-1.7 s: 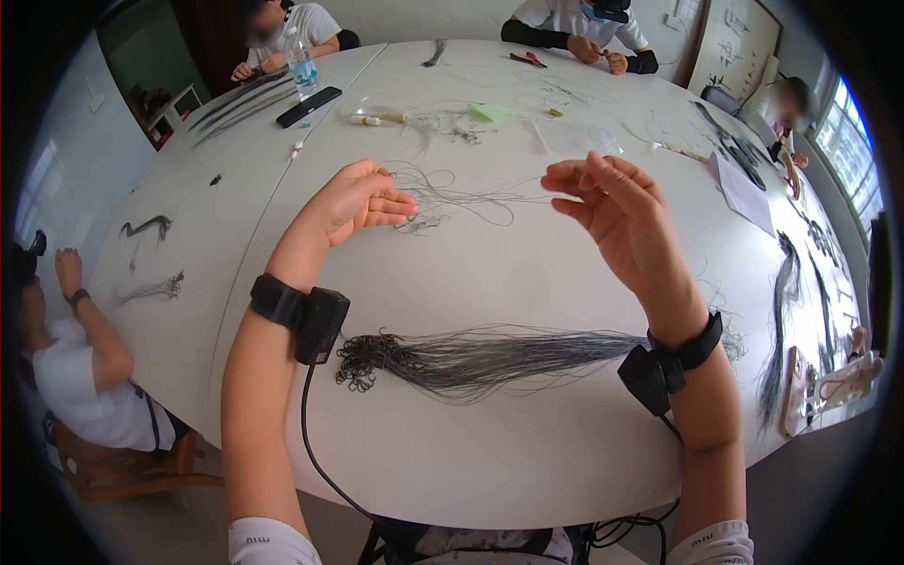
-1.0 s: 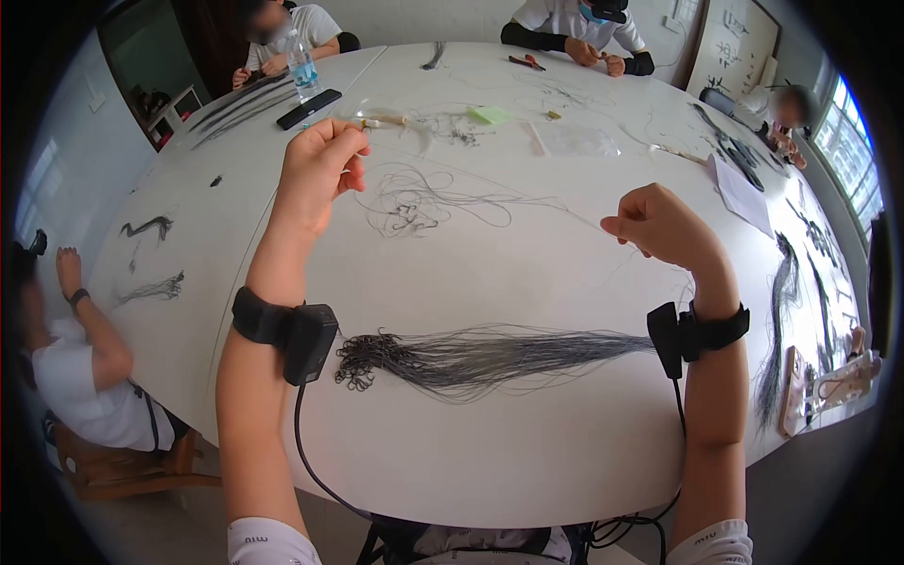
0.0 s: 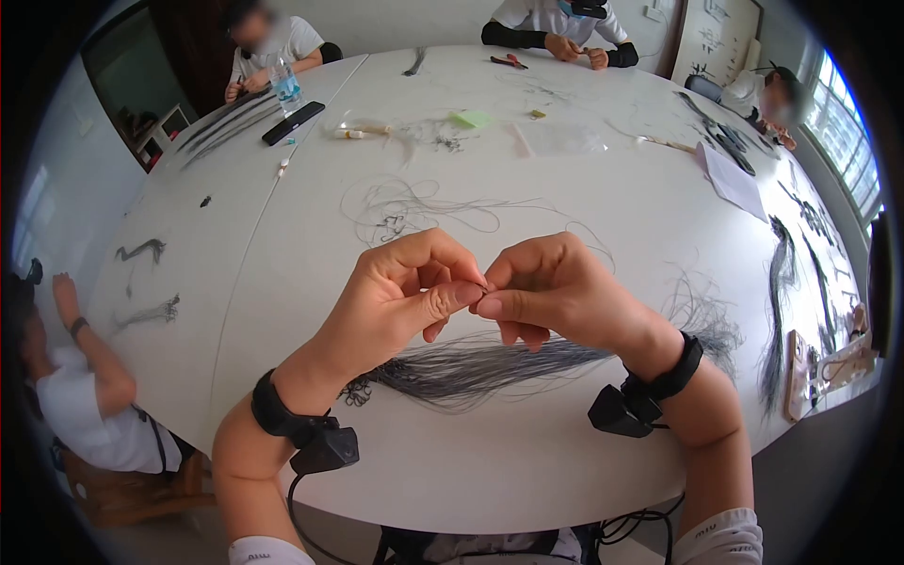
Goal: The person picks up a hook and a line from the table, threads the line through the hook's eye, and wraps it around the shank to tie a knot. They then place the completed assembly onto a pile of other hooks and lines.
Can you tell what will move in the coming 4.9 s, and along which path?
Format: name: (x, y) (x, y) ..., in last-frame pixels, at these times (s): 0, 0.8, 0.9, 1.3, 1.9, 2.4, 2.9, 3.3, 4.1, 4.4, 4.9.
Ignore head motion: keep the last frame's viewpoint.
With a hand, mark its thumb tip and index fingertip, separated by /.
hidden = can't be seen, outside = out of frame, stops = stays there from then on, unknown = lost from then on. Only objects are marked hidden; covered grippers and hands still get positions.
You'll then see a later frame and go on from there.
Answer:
black fishing hook with thin line: (484, 290) (478, 285) (475, 282) (470, 277) (477, 285) (479, 291) (477, 290) (476, 289) (473, 274) (474, 272) (473, 279)
left hand: (475, 286)/(473, 287) (462, 291)/(462, 283) (461, 290)/(459, 285) (455, 284)/(449, 285) (460, 293)/(455, 292) (469, 300)/(461, 296) (463, 298)/(454, 294) (463, 298)/(451, 297) (465, 276)/(466, 278) (470, 281)/(467, 268) (466, 284)/(464, 276)
right hand: (484, 309)/(482, 305) (504, 286)/(501, 287) (506, 283)/(506, 286) (526, 286)/(532, 292) (512, 307)/(502, 287) (498, 299)/(497, 291) (500, 294)/(501, 292) (511, 281)/(510, 279) (497, 278)/(494, 274) (489, 276)/(486, 279) (490, 275)/(481, 278)

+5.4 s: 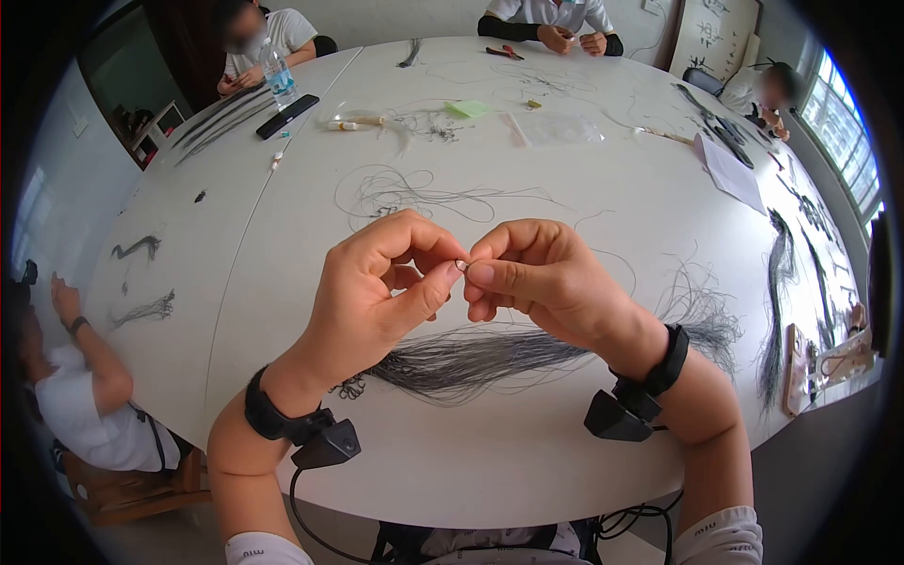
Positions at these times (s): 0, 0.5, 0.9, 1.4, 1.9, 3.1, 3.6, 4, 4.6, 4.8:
right hand: (482, 266)/(473, 270) (479, 267)/(472, 269) (484, 257)/(476, 261) (480, 264)/(478, 262) (473, 277)/(473, 273) (486, 248)/(473, 258) (481, 259)/(472, 269) (477, 264)/(468, 274) (472, 269)/(474, 273) (475, 273)/(478, 276)

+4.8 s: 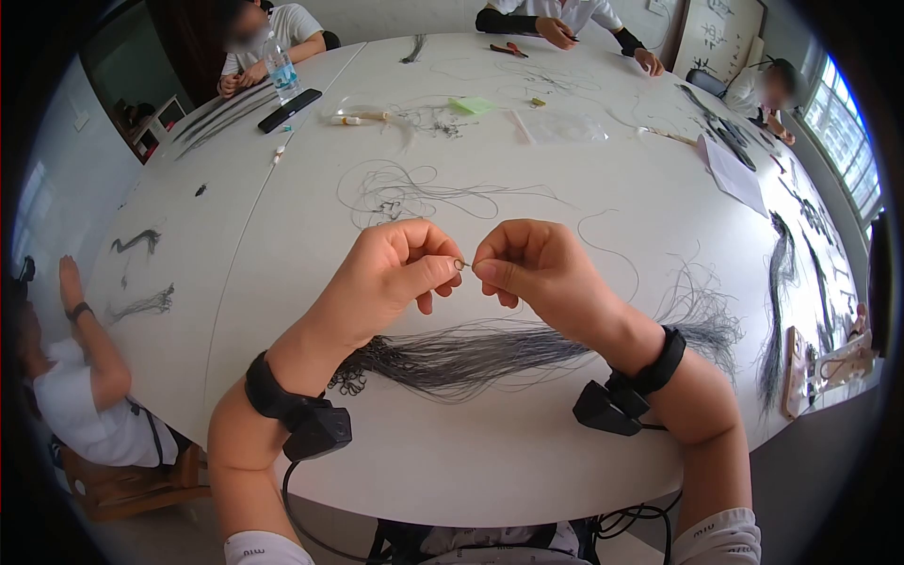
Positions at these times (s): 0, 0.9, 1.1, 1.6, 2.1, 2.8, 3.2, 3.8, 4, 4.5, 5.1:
black fishing hook with thin line: (462, 264) (470, 274) (470, 275) (411, 276) (372, 329) hidden hidden hidden hidden hidden hidden
black fishing hook with thin line: hidden hidden hidden hidden hidden hidden hidden hidden (412, 214) (410, 222) (373, 199)
left hand: (455, 263)/(454, 271) (470, 278)/(464, 283) (468, 280)/(461, 285) (388, 277)/(385, 271) (361, 317)/(364, 312) (377, 313)/(382, 302) (377, 254)/(379, 244) (404, 245)/(409, 233) (404, 230)/(411, 217) (404, 228)/(399, 225) (373, 197)/(370, 208)
right hand: (481, 269)/(483, 272) (482, 272)/(484, 275) (484, 276)/(486, 277) (505, 256)/(506, 257) (577, 317)/(582, 310) (506, 336)/(509, 327) (504, 338)/(509, 326) (499, 329)/(506, 324) stops

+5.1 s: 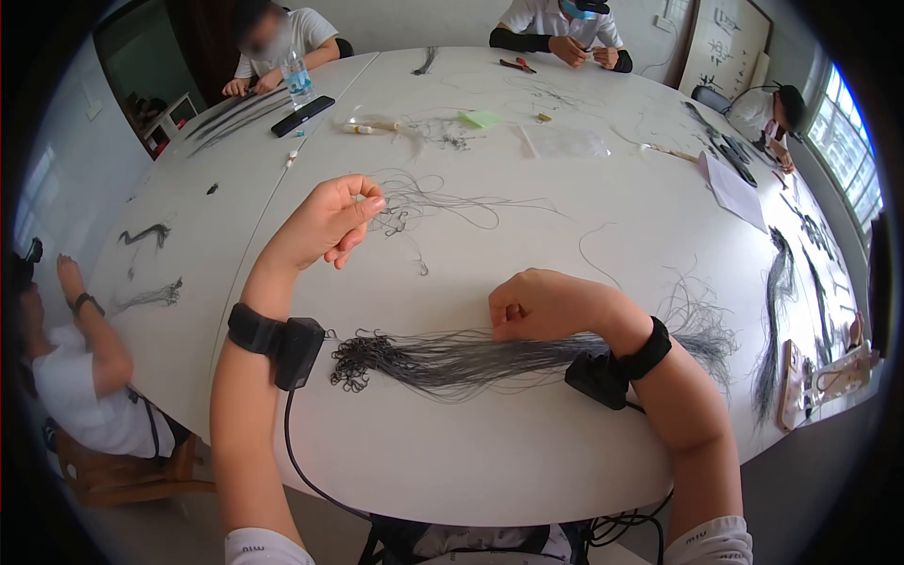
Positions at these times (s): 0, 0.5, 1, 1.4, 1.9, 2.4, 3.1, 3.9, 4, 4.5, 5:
black fishing hook with thin line: (386, 205) (432, 225) (467, 245) (481, 255) (472, 261) (463, 259) (545, 190) (807, 161) (767, 137) (552, 273) (640, 262)
left hand: (385, 204)/(382, 213) (424, 217)/(426, 234) (465, 254)/(459, 252) (469, 265)/(466, 255) (467, 263)/(460, 263) (464, 264)/(459, 269) (436, 289)/(437, 274) (406, 267)/(410, 247) (407, 265)/(409, 243) (422, 301)/(423, 276) (443, 380)/(460, 339)
right hand: (498, 336)/(506, 329) (484, 267)/(485, 266) (480, 265)/(475, 281) (493, 248)/(483, 263) (474, 267)/(475, 279) (470, 270)/(466, 277) (576, 173)/(555, 185) (843, 153)/(831, 126) (808, 141)/(788, 119) (563, 271)/(563, 273) (650, 271)/(654, 273)

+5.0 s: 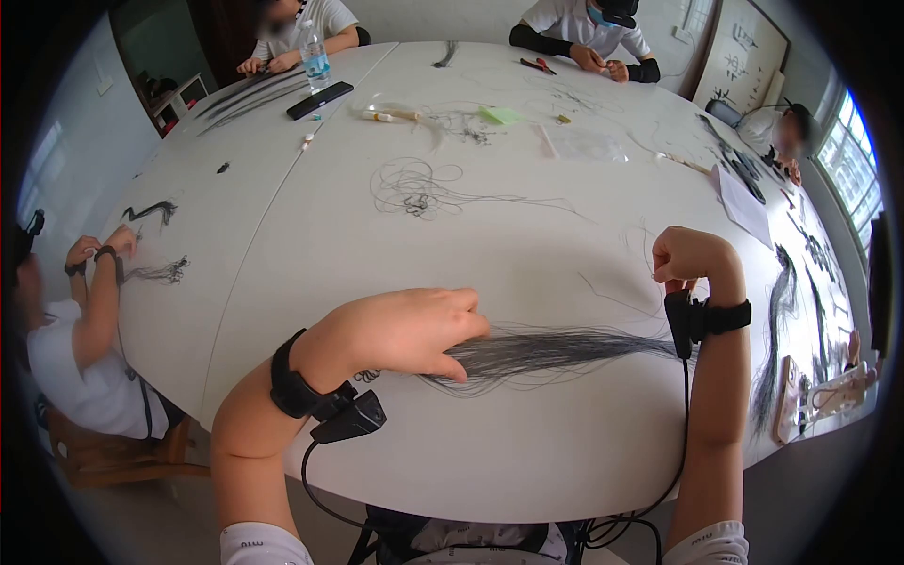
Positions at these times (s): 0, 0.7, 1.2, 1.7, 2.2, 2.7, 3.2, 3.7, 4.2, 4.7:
black fishing hook with thin line: (654, 268) (677, 266) (574, 246) (520, 295) (516, 279) (513, 274) (507, 271) (504, 278) (503, 280) (510, 295)
left hand: (460, 374)/(478, 333) (469, 365)/(474, 328) (499, 303)/(508, 274) (512, 305)/(533, 275) (508, 281)/(505, 277) (503, 277)/(502, 269) (494, 274)/(488, 271) (501, 280)/(493, 278) (501, 286)/(492, 280) (500, 298)/(494, 291)
right hand: (664, 277)/(666, 280) (683, 269)/(684, 272) (584, 250)/(590, 259) (526, 295)/(528, 301) (531, 278)/(532, 286) (534, 275)/(540, 283) (526, 280)/(529, 271) (517, 281)/(519, 279) (520, 283)/(519, 282) (525, 293)/(526, 297)

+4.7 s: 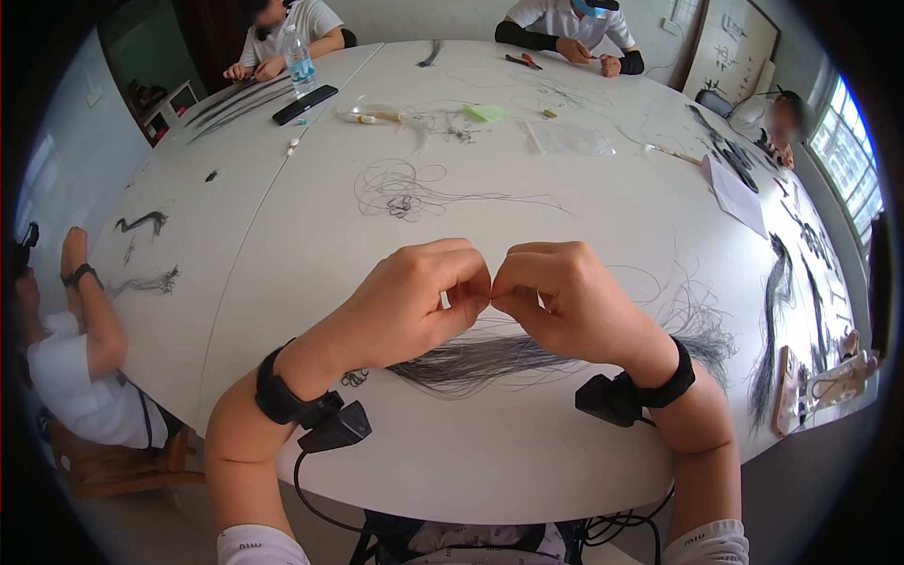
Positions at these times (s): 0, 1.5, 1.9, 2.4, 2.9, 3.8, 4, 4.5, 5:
black fishing hook with thin line: (490, 297) (396, 281) (371, 291) (373, 285) (402, 289) (474, 343) (478, 344) (485, 314) (481, 317)
left hand: (481, 300)/(474, 293) (383, 279)/(376, 269) (356, 296)/(353, 286) (346, 292)/(347, 283) (376, 293)/(371, 290) (458, 357)/(451, 348) (459, 357)/(453, 347) (434, 356)/(433, 351) (460, 331)/(439, 322)
right hand: (506, 294)/(507, 298) (682, 145)/(675, 165) (712, 125)/(699, 154) (684, 218)/(693, 238) (650, 221)/(659, 213) (492, 339)/(490, 338) (493, 341)/(491, 340) (503, 317)/(501, 316) (496, 319)/(494, 319)

